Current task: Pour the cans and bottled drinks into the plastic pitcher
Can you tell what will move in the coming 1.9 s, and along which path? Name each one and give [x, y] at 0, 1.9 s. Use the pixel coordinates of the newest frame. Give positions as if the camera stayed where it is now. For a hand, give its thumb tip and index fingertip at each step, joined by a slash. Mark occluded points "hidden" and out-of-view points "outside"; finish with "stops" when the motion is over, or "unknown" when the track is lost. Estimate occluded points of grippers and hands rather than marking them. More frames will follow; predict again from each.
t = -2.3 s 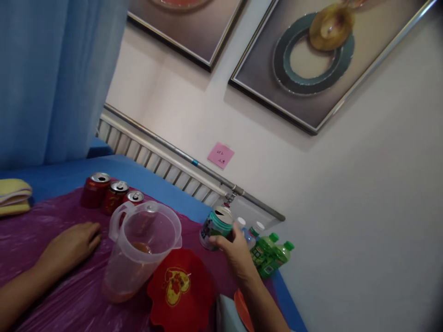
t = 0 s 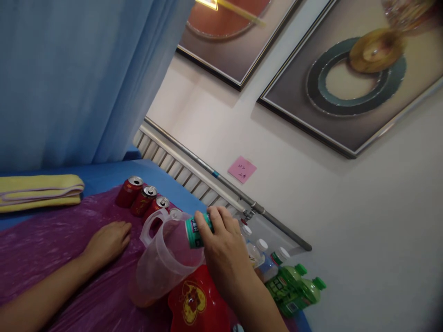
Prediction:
teal drink can: [200, 231] [217, 254]
right hand: [207, 229]/[197, 213] [221, 272]/[229, 246]

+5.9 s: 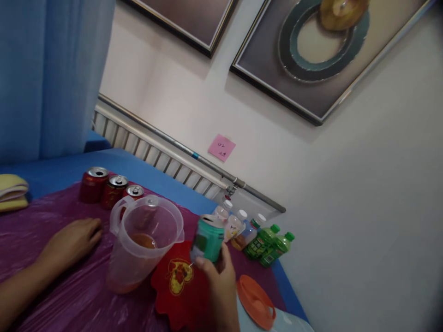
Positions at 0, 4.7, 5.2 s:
teal drink can: [208, 240] [163, 219] [163, 219]
right hand: [201, 255]/[210, 233] [228, 323]/[224, 304] [222, 260]/[219, 246]

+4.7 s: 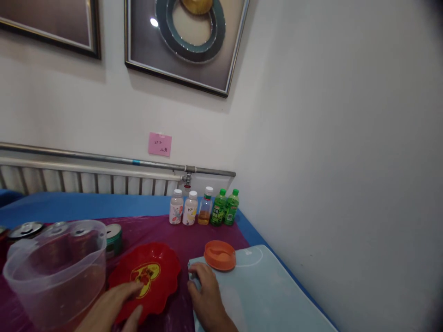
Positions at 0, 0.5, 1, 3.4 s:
small bottle with pink and white label: [176, 209] [176, 209] [179, 210] [101, 208]
white cap of pink-label bottle: [178, 192] [178, 192] [179, 192] outside
right hand: [194, 286]/[187, 274] [178, 242]/[173, 232] [185, 244]/[179, 235] [115, 195]/[139, 173]

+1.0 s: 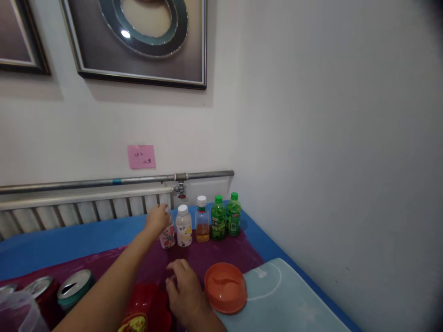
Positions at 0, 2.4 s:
small bottle with pink and white label: [167, 232] outside
white cap of pink-label bottle: [165, 209] outside
left hand: [172, 212]/[167, 207] outside
right hand: [173, 282]/[164, 271] outside/[64, 212]

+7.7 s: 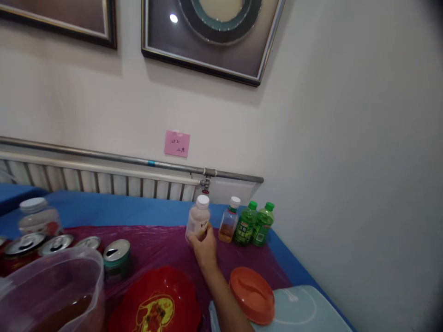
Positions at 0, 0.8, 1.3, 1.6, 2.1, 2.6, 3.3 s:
small bottle with yellow and white label: [198, 222] [158, 263] [147, 237] [125, 235] [83, 266] [106, 254] [134, 258]
white cap of yellow-label bottle: [203, 200] [127, 257] [58, 300] outside outside outside [50, 270]
right hand: [190, 233]/[200, 221] [172, 279]/[168, 245] [168, 241]/[146, 217] [137, 224]/[117, 211] [77, 251]/[58, 244] [123, 252]/[93, 234] [159, 280]/[144, 235]

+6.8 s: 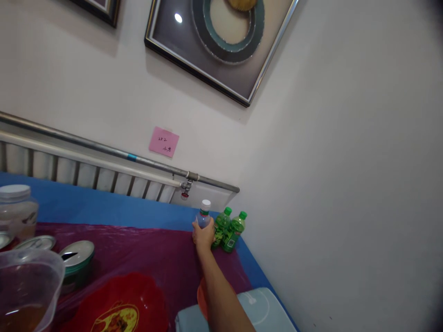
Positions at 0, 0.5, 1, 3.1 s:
clear tea bottle with green neck band: [203, 221] [192, 231] outside [73, 248]
white cap of tea bottle: [206, 205] [204, 206] [133, 269] hidden
right hand: [195, 222]/[210, 217] [189, 231]/[201, 217] outside/[150, 266] [93, 246]/[51, 232]

